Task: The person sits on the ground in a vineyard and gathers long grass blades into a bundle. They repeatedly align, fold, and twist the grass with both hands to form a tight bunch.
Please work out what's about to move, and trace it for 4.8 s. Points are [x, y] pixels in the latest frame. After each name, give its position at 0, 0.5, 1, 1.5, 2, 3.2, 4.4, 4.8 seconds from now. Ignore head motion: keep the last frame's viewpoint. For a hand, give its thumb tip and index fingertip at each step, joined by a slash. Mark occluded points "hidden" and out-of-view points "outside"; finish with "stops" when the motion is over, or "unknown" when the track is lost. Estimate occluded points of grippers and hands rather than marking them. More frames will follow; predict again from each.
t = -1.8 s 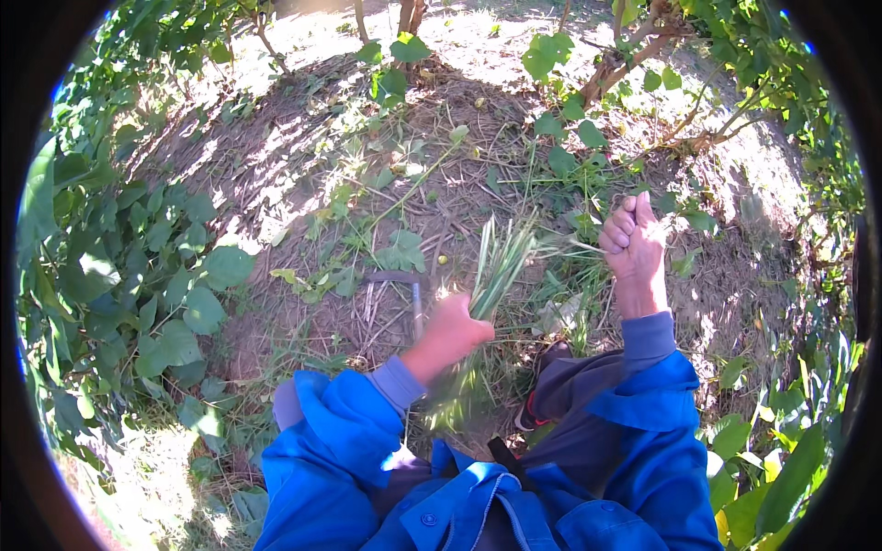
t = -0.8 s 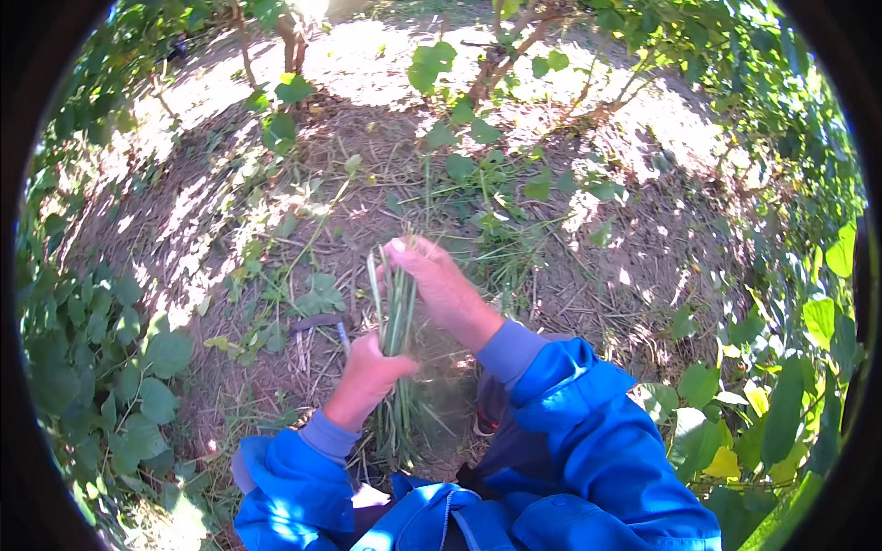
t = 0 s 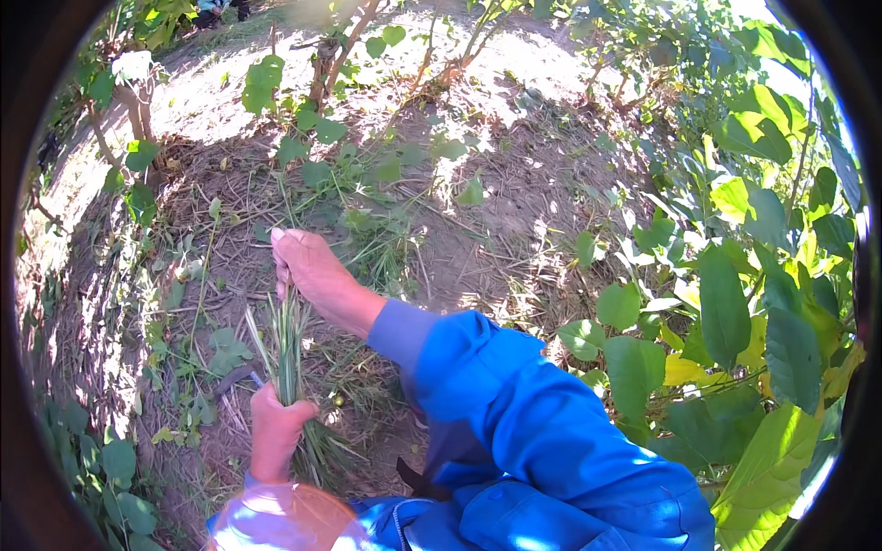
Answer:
thick bundle of green grass: [289, 383] [288, 383] [277, 391] [253, 390] [228, 391] [249, 375] stops
left hand: [310, 405]/[301, 396] [305, 409]/[296, 399] [294, 403]/[285, 391] [265, 389]/[257, 375] [231, 380]/[223, 371] [260, 380]/[247, 364] [264, 379]/[256, 365] [272, 376]/[262, 354]
right hand: [273, 234]/[281, 260] [280, 220]/[288, 251] [353, 164]/[357, 182] [404, 143]/[396, 170] [424, 132]/[412, 159] [240, 320]/[239, 283] [291, 239]/[296, 214] [237, 343]/[235, 324]

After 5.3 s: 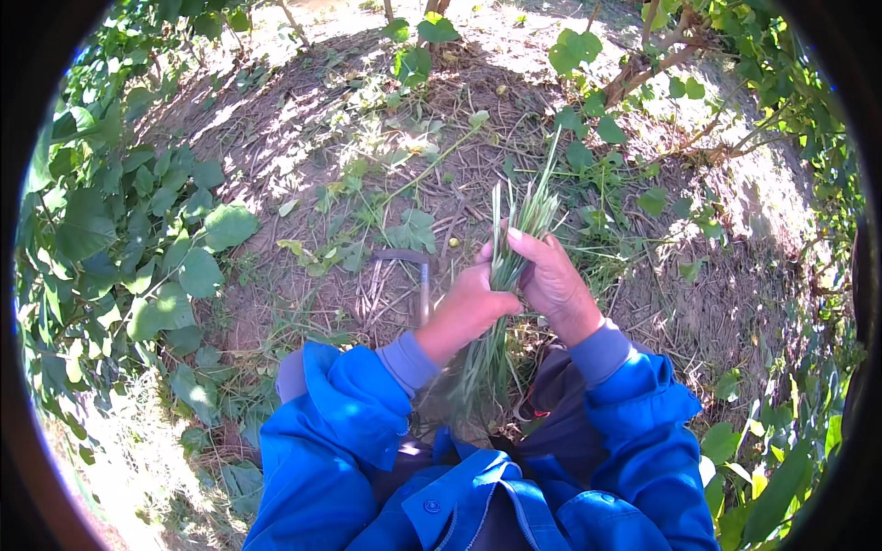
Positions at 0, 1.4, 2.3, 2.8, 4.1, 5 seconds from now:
thick bundle of green grass: [504, 280] [528, 278] [513, 291] [517, 292] [510, 302] [570, 262]
thin bunch of grass stalks: hidden [454, 262] [460, 265] [432, 249] [441, 258] [446, 305]
left hand: [516, 304]/[517, 287] [467, 236]/[472, 247] [483, 231]/[488, 238] [439, 210]/[442, 218] [433, 202]/[441, 210] [490, 260]/[482, 271]
right hand: [517, 232]/[500, 227] [531, 216]/[529, 218] [493, 249]/[488, 244] [507, 240]/[507, 238] [478, 275]/[479, 262] [558, 210]/[563, 205]

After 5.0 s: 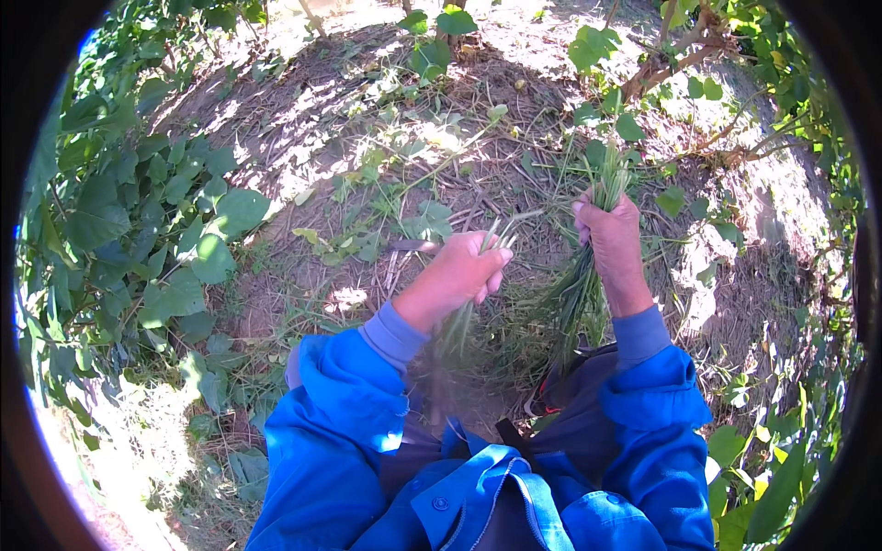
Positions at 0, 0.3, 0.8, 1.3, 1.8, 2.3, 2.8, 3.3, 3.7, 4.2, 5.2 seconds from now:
thick bundle of green grass: [590, 258] [586, 266] [536, 295] [527, 302] [563, 270] [582, 261] [557, 277] [541, 288] [530, 301] stops
thin bunch of grass stalks: [464, 296] [454, 275] [450, 264] [445, 267] [377, 231] [370, 222] [464, 271] [475, 278] [478, 283] [473, 281] [462, 272]
left hand: [510, 252]/[502, 264] [481, 216]/[477, 228] [465, 196]/[462, 202] [452, 193]/[449, 202] [341, 161]/[339, 172] [339, 158]/[343, 169] [477, 203]/[475, 212] [488, 211]/[486, 222] [497, 220]/[495, 225] [485, 220]/[486, 223] [465, 204]/[465, 209]
right hand: [580, 205]/[585, 200] [568, 216]/[575, 206] [498, 278]/[500, 267] [488, 287]/[491, 277] [537, 231]/[544, 223] [566, 215]/[566, 207] [530, 236]/[534, 224] [506, 260]/[506, 252] [502, 275]/[494, 263] stops

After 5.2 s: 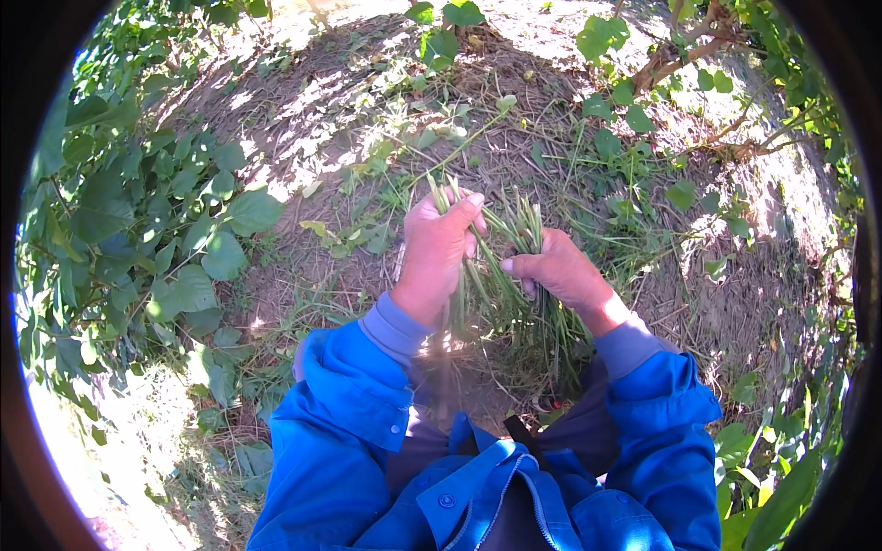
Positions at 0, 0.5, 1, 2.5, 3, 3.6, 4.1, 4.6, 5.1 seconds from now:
thick bundle of green grass: [544, 295] [550, 284] [575, 267] [583, 285] [624, 258] [538, 298] [527, 308] stops
thin bunch of grass stalks: [470, 264] [429, 233] [397, 220] [367, 204] [360, 204] [473, 264] stops
left hand: [473, 196]/[473, 200] [415, 170]/[413, 173] [362, 159]/[360, 161] [306, 151]/[310, 157] [315, 158]/[309, 162] [482, 197]/[479, 199] [489, 197]/[486, 202] stops
right hand: [506, 264]/[504, 257] [518, 242]/[522, 243] [557, 208]/[558, 208] [549, 250]/[549, 242] [603, 201]/[604, 193] [499, 277]/[490, 246] [490, 285]/[483, 259] stops

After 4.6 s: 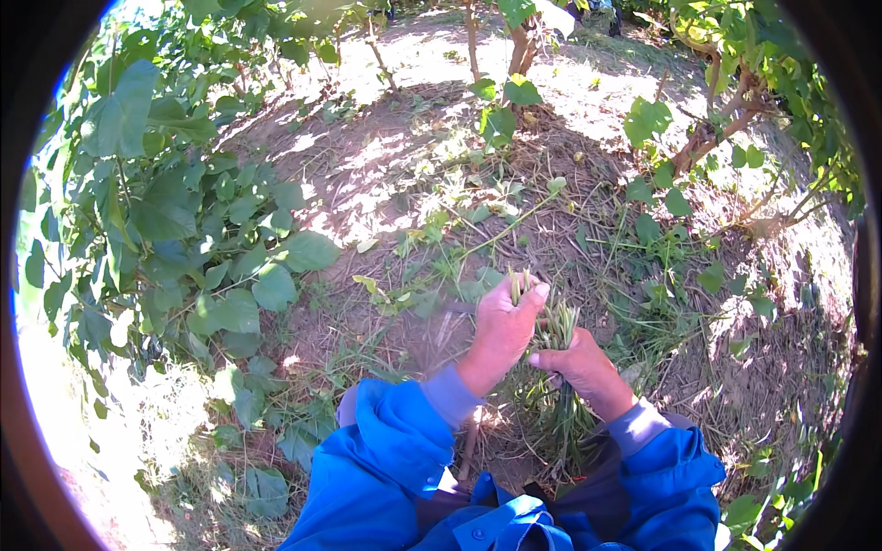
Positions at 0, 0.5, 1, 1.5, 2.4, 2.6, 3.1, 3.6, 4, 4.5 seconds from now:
thick bundle of green grass: [562, 382] [562, 384] [561, 383] [554, 386] [551, 386] [549, 382] [537, 380] [529, 380] [523, 381] [530, 383]
thin bunch of grass stalks: [524, 337] [524, 338] [521, 333] [518, 334] [527, 331] [527, 329] [518, 323] [509, 320] [502, 322] [503, 330]
left hand: [544, 287]/[540, 289] [544, 288]/[543, 291] [535, 283]/[534, 288] [531, 283]/[531, 287] [536, 284]/[536, 291] [537, 282]/[537, 293] [533, 282]/[530, 286] [518, 280]/[520, 285] [514, 283]/[513, 286] [518, 284]/[519, 291]
right hand: [532, 357]/[529, 334] [531, 358]/[531, 340] [531, 357]/[531, 340] [524, 367]/[523, 349] [518, 368]/[521, 358] [520, 366]/[522, 359] [512, 362]/[519, 361] [500, 361]/[507, 355] [495, 364]/[499, 350] [503, 366]/[504, 356]

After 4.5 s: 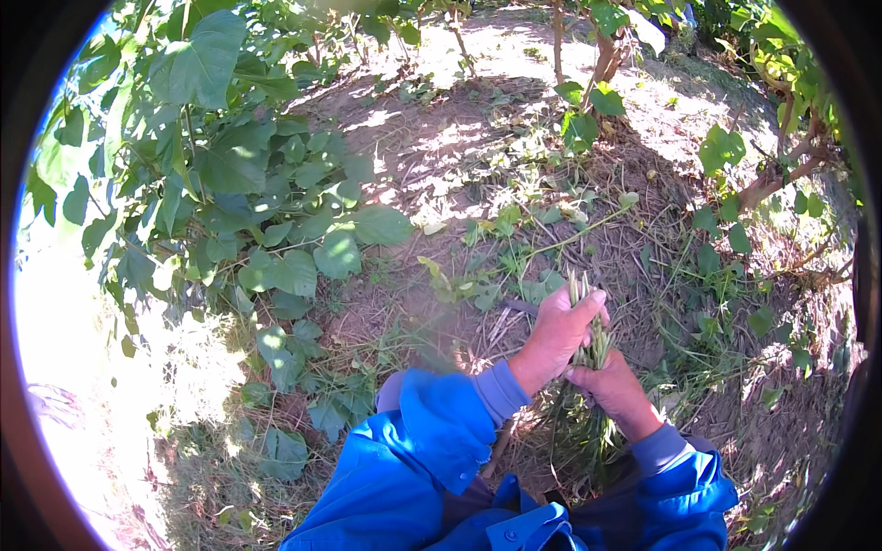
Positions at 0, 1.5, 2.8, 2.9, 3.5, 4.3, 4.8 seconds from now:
thick bundle of green grass: [590, 393] [591, 359] [594, 384] [593, 388] [588, 383] [600, 394] [593, 386]
thin bunch of grass stalks: [576, 335] [581, 300] [580, 323] [579, 327] [569, 326] [571, 335] [568, 339]
left hand: [599, 292]/[598, 299] [595, 264]/[594, 272] [604, 291]/[595, 296] [605, 295]/[596, 299] [589, 280]/[582, 289] [594, 295]/[584, 296] [595, 300]/[586, 301]
right hand: [568, 371]/[570, 361] [570, 341]/[573, 335] [570, 363]/[573, 362] [569, 367]/[573, 366] stops

